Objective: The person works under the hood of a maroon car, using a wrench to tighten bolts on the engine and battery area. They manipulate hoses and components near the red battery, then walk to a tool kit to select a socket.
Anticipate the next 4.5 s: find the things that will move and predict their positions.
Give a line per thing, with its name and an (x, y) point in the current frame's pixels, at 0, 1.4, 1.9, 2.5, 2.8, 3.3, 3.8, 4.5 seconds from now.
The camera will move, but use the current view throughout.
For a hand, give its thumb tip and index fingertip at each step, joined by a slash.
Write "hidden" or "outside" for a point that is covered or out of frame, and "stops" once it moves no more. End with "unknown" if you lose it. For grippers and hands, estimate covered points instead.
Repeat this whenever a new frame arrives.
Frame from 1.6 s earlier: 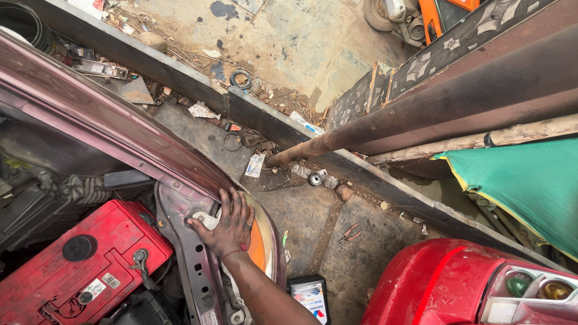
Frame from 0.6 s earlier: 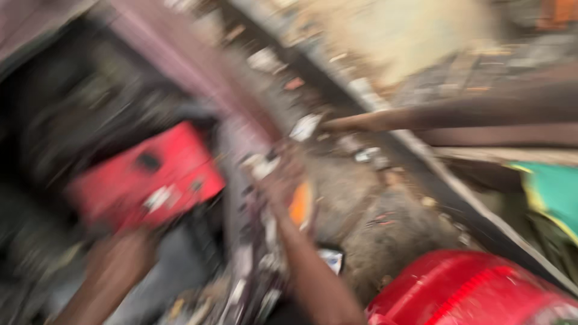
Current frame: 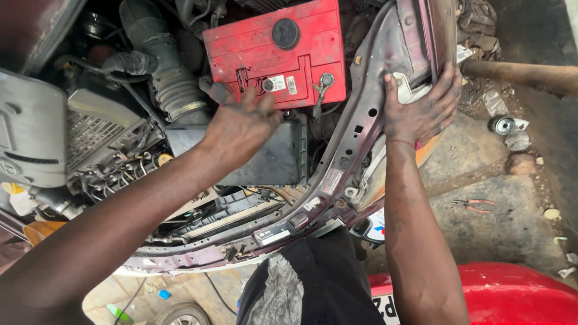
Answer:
metal ratchet wrench with dark handle: (285, 115) (271, 120) (277, 119) (282, 114) (280, 115) (287, 118) (287, 118) (287, 113)
left hand: (259, 128)/(274, 111) (259, 127)/(261, 124) (263, 131)/(267, 123) (258, 125)/(260, 113) (279, 128)/(261, 128) (283, 127)/(269, 120) (274, 119)/(270, 122) (268, 128)/(263, 131)

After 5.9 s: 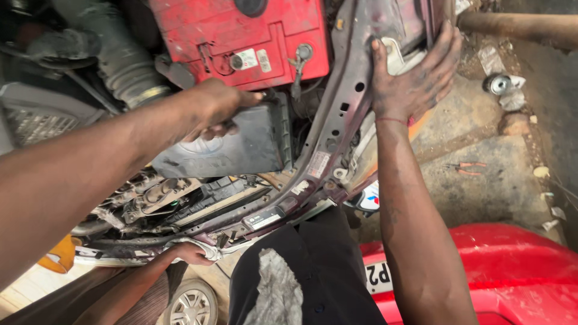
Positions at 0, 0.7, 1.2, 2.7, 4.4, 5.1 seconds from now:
metal ratchet wrench with dark handle: (263, 95) (253, 98) (236, 102) hidden (140, 104) (143, 105)
left hand: (253, 112)/(234, 96) (231, 115)/(224, 117) (214, 120)/(214, 117) (161, 96)/(130, 69) (159, 101)/(138, 88) unknown
right hand: (372, 47)/(451, 26) (374, 50)/(451, 29) (384, 52)/(460, 28) (413, 56)/(414, 49) unknown

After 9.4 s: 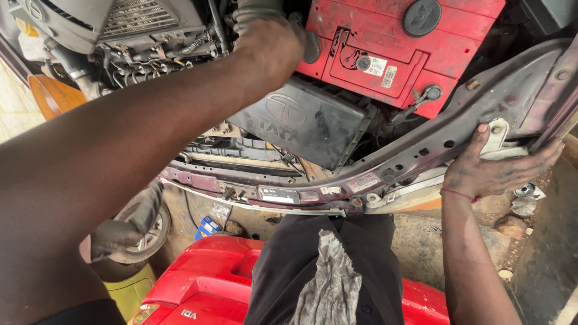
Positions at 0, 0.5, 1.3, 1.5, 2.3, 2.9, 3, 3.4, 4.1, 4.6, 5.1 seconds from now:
metal ratchet wrench with dark handle: hidden hidden hidden hidden hidden hidden hidden (283, 44) (283, 56) stops
left hand: (280, 58)/(286, 39) (273, 61)/(282, 40) (294, 55)/(277, 44) (271, 65)/(271, 49) (273, 54)/(274, 39) (295, 47)/(295, 30) (306, 40)/(283, 22) (305, 47)/(283, 41) (297, 55)/(286, 41) (297, 49)/(285, 36) (296, 51)/(286, 43)
right hand: (477, 135)/(556, 146) (478, 131)/(559, 144) (477, 137)/(559, 146) (477, 134)/(557, 146) (479, 135)/(557, 145) (480, 124)/(561, 141) (481, 121)/(563, 140) (342, 90)/(382, 43) (285, 73)/(290, 45) (266, 58)/(292, 40) (273, 55)/(302, 42)

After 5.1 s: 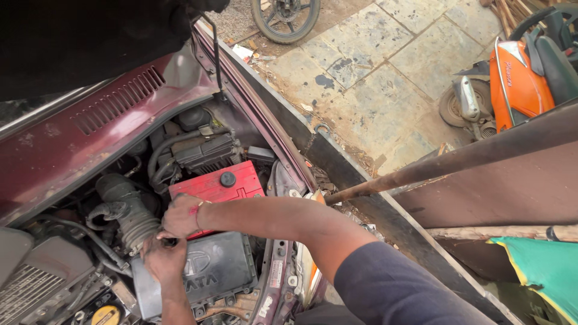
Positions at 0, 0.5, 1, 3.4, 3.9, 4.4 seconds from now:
metal ratchet wrench with dark handle: (169, 241) (168, 242) (166, 236) (160, 249) (162, 247) (194, 214)
right hand: (162, 240)/(176, 226) (172, 242)/(170, 226) (166, 238)/(164, 219) (170, 244)/(158, 238) (164, 250)/(172, 239) (191, 206)/(198, 197)

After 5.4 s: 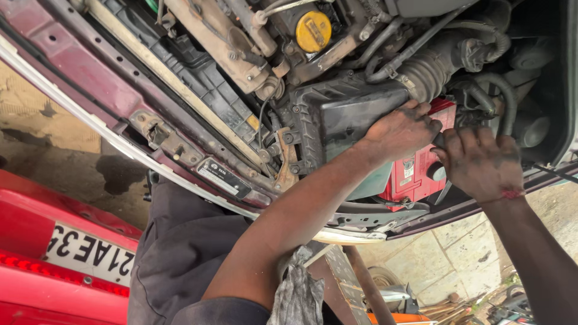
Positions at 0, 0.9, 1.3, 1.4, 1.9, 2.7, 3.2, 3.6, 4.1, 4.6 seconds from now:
metal ratchet wrench with dark handle: (439, 141) (455, 133) (448, 142) (448, 138) (450, 139) (450, 140) (449, 131) (428, 129) (427, 132) (409, 122)
left hand: (420, 135)/(423, 127) (431, 131)/(433, 121) (432, 133)/(436, 120) (434, 136)/(435, 122) (432, 131)/(432, 122) (432, 131)/(434, 121) (422, 131)/(426, 121) (415, 136)/(426, 118) (412, 133)/(423, 120) (411, 125)/(416, 111)
right hand: (436, 150)/(456, 136) (446, 139)/(465, 142) (445, 151)/(464, 139) (447, 147)/(467, 141) (449, 149)/(474, 139) (451, 149)/(473, 140) (451, 136)/(471, 133) (441, 124)/(455, 131) (436, 146)/(450, 131) (423, 127)/(431, 124)

